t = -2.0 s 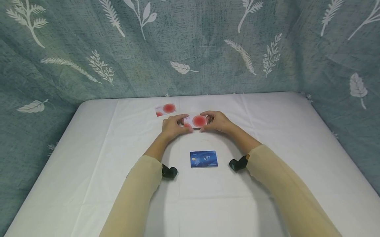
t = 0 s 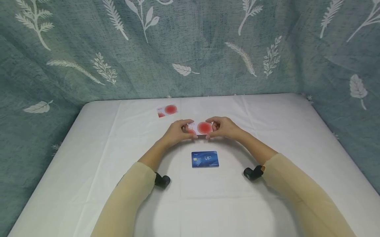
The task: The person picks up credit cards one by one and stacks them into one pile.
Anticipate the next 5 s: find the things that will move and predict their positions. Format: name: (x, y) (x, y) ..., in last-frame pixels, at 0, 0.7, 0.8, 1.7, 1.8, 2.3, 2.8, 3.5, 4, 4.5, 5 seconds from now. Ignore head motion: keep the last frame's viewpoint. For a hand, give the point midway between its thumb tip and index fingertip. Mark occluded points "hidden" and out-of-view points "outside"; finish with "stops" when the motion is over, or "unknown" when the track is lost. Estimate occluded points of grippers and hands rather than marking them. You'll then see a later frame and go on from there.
white card with red circles: (200, 128) (201, 132) (201, 133) (202, 140) (202, 141) (203, 144) (205, 148) (205, 152) (205, 154) (204, 156) (204, 158)
left hand: (200, 128) (200, 133) (200, 134) (201, 140) (201, 141) (202, 144) (203, 146) (202, 150) (202, 154) (202, 156) (202, 157)
right hand: (210, 129) (211, 133) (211, 134) (212, 141) (212, 142) (213, 145) (215, 148) (216, 152) (215, 155) stops

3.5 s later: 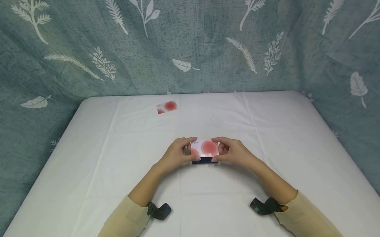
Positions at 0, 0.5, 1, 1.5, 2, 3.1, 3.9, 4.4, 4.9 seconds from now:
left hand: (202, 147) (201, 151) (201, 153) stops

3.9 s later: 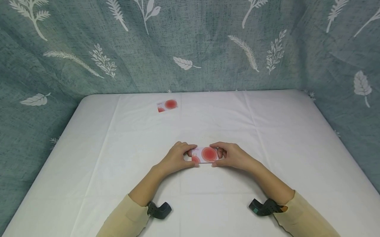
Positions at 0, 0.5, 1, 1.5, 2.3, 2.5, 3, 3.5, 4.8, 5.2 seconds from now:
left hand: (202, 154) (202, 155) (201, 153) (200, 149) (190, 139) (189, 137) (182, 131) (174, 124) (166, 117) (167, 113)

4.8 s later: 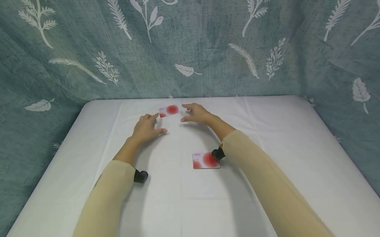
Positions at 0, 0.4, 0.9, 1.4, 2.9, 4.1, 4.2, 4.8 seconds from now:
white card with red circles: (169, 111) (169, 111) (169, 111) (168, 111) (170, 117) (172, 121) stops
right hand: (186, 113) (182, 115) (181, 117) (182, 116) (184, 121) stops

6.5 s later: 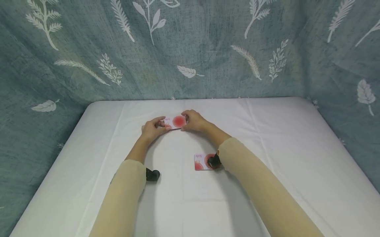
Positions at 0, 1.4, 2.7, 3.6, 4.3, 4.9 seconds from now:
white card with red circles: (175, 122) (179, 127) (192, 133) (199, 142) (205, 150) (207, 154)
left hand: (173, 122) (180, 127) (191, 134) (197, 143) (203, 150) (205, 154)
right hand: (186, 121) (190, 126) (203, 133) (211, 143) (217, 151) (219, 155)

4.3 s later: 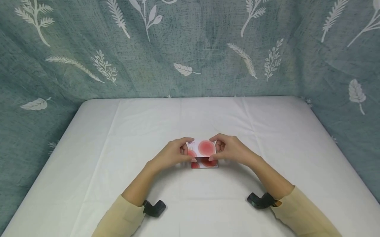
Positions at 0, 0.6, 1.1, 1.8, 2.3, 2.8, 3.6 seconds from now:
white card with red circles: (201, 149) (203, 153) (204, 155) (204, 158) stops
left hand: (199, 149) (201, 152) (201, 155) (202, 158) stops
right hand: (214, 149) (215, 153) (215, 156) (215, 159) stops

